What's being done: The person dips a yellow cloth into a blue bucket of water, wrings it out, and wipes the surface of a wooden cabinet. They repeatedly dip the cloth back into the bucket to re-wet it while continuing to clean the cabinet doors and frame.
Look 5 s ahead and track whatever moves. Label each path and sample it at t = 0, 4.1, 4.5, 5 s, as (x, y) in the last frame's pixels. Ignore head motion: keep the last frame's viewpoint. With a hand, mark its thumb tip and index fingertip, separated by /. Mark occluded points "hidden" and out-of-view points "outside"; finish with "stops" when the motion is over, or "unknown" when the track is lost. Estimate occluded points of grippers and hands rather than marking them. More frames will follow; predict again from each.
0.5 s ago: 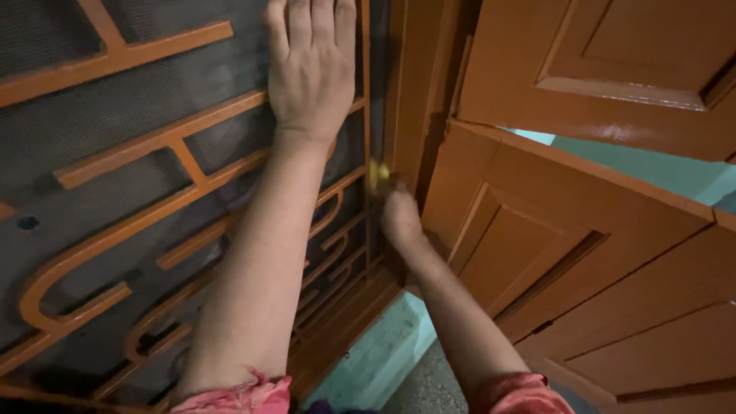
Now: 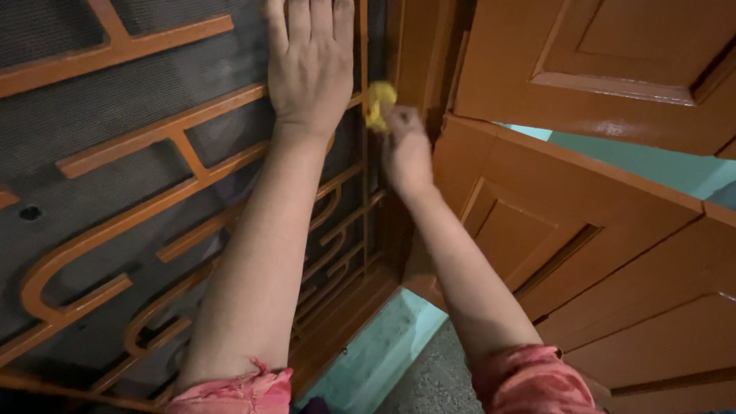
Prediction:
yellow cloth: (379, 103) (391, 175) (395, 197) (388, 201)
left hand: (331, 26)/outside (364, 138)/(361, 127) (384, 200)/(372, 171) (379, 211)/(382, 194)
right hand: (394, 137)/(383, 106) (382, 213)/(399, 180) (383, 221)/(405, 198) (347, 241)/(379, 208)

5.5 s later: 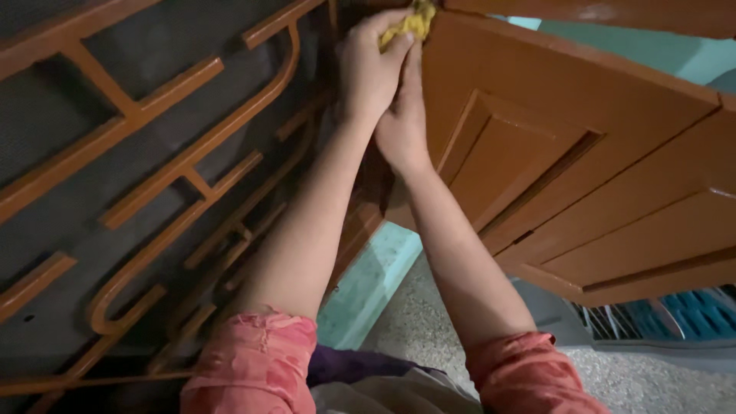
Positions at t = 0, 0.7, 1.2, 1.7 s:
yellow cloth: (409, 25) (391, 94) (388, 165) (376, 222)
left hand: (407, 39)/(407, 20) (388, 101)/(389, 83) (383, 169)/(385, 159) (379, 205)/(384, 203)
right hand: (367, 92)/(415, 42) (359, 146)/(399, 105) (360, 199)/(378, 170) (361, 261)/(370, 232)

